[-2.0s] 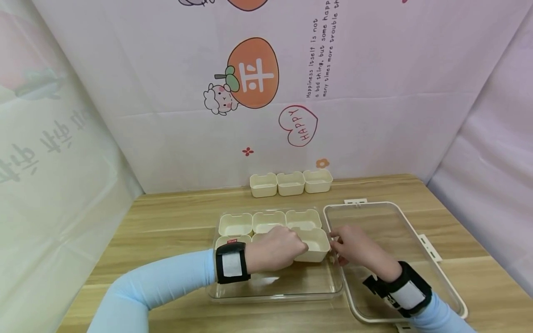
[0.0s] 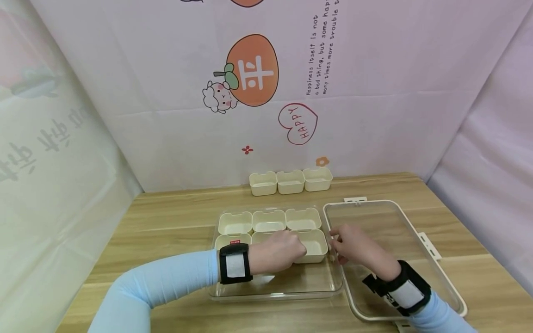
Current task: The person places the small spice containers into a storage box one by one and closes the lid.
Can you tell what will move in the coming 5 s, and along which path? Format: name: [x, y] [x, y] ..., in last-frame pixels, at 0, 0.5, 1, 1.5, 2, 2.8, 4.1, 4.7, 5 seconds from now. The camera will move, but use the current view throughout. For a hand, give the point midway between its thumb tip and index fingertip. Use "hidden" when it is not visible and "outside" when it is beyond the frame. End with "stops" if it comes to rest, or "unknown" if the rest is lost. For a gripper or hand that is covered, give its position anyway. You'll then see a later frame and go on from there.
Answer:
left hand: [297, 254] [299, 254] [300, 254] [299, 252] [289, 225] [274, 193] [264, 186] stops

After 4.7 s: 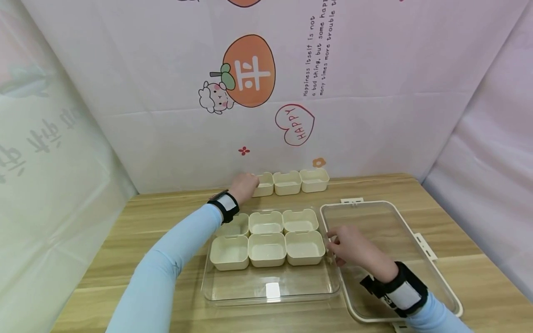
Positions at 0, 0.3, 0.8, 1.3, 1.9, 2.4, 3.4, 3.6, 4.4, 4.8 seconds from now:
small cream spice container: [262, 185] [262, 185] [262, 185] [263, 185] [263, 187] [263, 187] [258, 193] [255, 195] [246, 207] [244, 215]
left hand: [257, 188] [257, 188] [258, 186] [260, 183] [260, 185] [259, 187] [250, 200] [247, 202] [237, 218] [235, 227]

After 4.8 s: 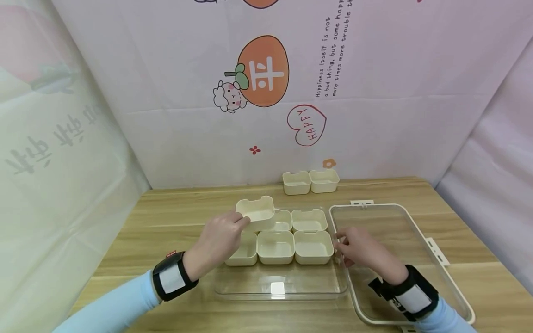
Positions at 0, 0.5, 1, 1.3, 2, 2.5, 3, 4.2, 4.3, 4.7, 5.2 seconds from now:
small cream spice container: [256, 213] [251, 226] [247, 240] [246, 249] [247, 269] [245, 271] [244, 273] [237, 275] stops
left hand: [246, 224] [242, 238] [238, 252] [236, 260] [235, 279] [233, 284] [230, 292] [220, 291] [220, 291] [222, 287] [227, 289]

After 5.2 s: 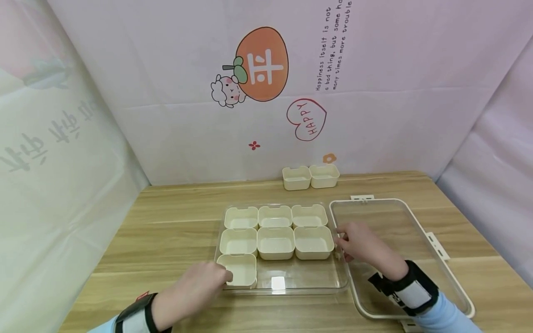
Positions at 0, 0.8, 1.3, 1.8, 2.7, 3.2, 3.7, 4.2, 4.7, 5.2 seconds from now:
left hand: [227, 286] [249, 256] [262, 235] [278, 219] [289, 191] [297, 184] [298, 174] stops

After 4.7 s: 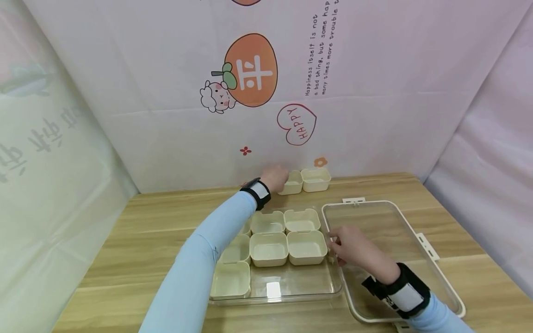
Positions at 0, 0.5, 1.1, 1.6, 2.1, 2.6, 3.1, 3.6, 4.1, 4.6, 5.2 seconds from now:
small cream spice container: [291, 182] [290, 182] [290, 182] [288, 181] [288, 177] [292, 179] [289, 188] [285, 198] [279, 208] [273, 217] [269, 229]
left hand: [287, 182] [286, 181] [287, 178] [285, 180] [281, 179] [281, 185] [280, 197] [275, 207] [269, 217] [262, 227] [258, 240]

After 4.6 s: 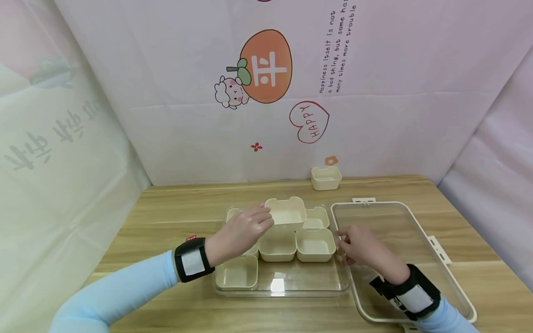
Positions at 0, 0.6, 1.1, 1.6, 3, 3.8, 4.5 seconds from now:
small cream spice container: [286, 214] [282, 226] [282, 241] [282, 251] [285, 270] stops
left hand: [272, 223] [268, 236] [267, 249] [267, 259] [269, 275] [268, 278] [267, 281]

